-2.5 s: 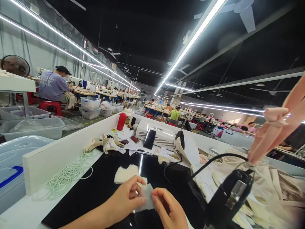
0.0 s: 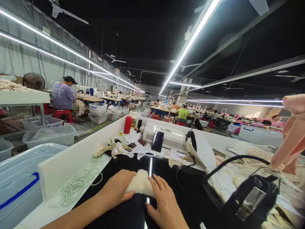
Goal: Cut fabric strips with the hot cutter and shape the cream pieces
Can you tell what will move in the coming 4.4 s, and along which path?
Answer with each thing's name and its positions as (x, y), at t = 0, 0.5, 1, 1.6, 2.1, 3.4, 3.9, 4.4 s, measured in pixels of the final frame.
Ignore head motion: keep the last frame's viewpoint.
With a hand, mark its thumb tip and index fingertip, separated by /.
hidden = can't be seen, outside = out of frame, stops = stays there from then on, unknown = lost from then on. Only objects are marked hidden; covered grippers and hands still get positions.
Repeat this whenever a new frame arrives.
left hand: (131, 193)/(137, 177) (134, 184)/(136, 177) (130, 193)/(137, 177) (136, 184)/(135, 187) (137, 186)/(138, 172) (132, 191)/(137, 177) (137, 195)/(142, 184) outside
right hand: (153, 202)/(148, 179) (149, 191)/(147, 178) (151, 188)/(146, 184) (147, 189)/(144, 182) (149, 179)/(148, 185) (153, 201)/(150, 185) unknown

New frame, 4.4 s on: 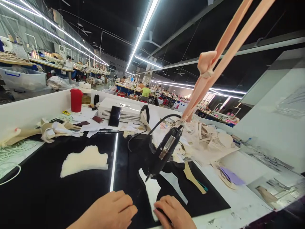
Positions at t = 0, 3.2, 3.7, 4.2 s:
sheer gray fabric piece: hidden (114, 224) (114, 201) (118, 200)
left hand: (125, 212)/(134, 214) (121, 212)/(121, 207) (110, 190)/(113, 188) (104, 202)/(113, 202)

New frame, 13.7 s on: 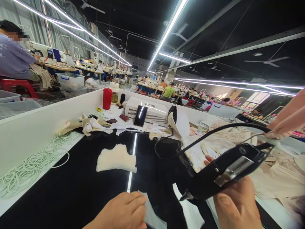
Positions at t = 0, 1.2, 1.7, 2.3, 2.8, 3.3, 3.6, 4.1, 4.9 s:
black hot cutter: (226, 172) (184, 164) (184, 164) (184, 164) (183, 162) (181, 162) (182, 163) (177, 162) (189, 164)
left hand: (148, 225)/(141, 214) (148, 222)/(143, 212) (147, 222)/(142, 213) (146, 220)/(142, 213) (148, 223)/(141, 212) (147, 219)/(142, 212) (147, 218)/(142, 212) (149, 220)/(143, 209) (148, 227)/(146, 209)
right hand: (213, 183)/(221, 164) (169, 162)/(177, 155) (169, 160)/(176, 154) (169, 160)/(177, 154) (170, 158)/(177, 153) (166, 159)/(173, 152) (168, 159)/(175, 153) (164, 158)/(171, 151) (174, 160)/(182, 153)

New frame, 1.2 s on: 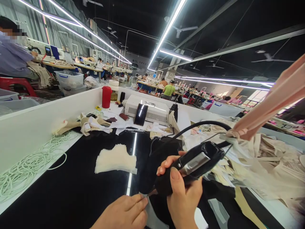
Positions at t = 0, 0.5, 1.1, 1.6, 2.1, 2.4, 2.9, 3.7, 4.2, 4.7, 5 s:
black hot cutter: (188, 167) (188, 167) (188, 167) (187, 165) (185, 165) (186, 166) (181, 164) (193, 167) (205, 174) (235, 202) (232, 198)
left hand: (149, 227)/(143, 215) (148, 227)/(143, 216) (148, 225)/(142, 217) (149, 228)/(142, 216) (148, 224)/(143, 215) (148, 223)/(142, 215) (150, 226)/(144, 213) outside/(147, 212) outside/(148, 212) outside/(150, 213) outside/(152, 214)
right hand: (172, 165)/(180, 157) (171, 163)/(179, 156) (172, 163)/(180, 156) (173, 160)/(180, 154) (168, 161)/(176, 153) (170, 162)/(178, 154) (166, 160)/(173, 152) (177, 163)/(185, 155) (186, 170)/(193, 161) (215, 194)/(218, 181) (212, 190)/(216, 179)

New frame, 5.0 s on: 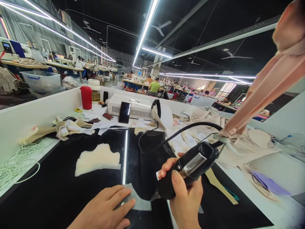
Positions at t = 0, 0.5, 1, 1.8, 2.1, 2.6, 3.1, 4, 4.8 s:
left hand: (131, 219)/(134, 201) (141, 225)/(142, 208) outside/(147, 204) outside/(146, 201) outside/(147, 200) outside/(147, 205) outside/(149, 205) outside/(148, 205) outside/(149, 206)

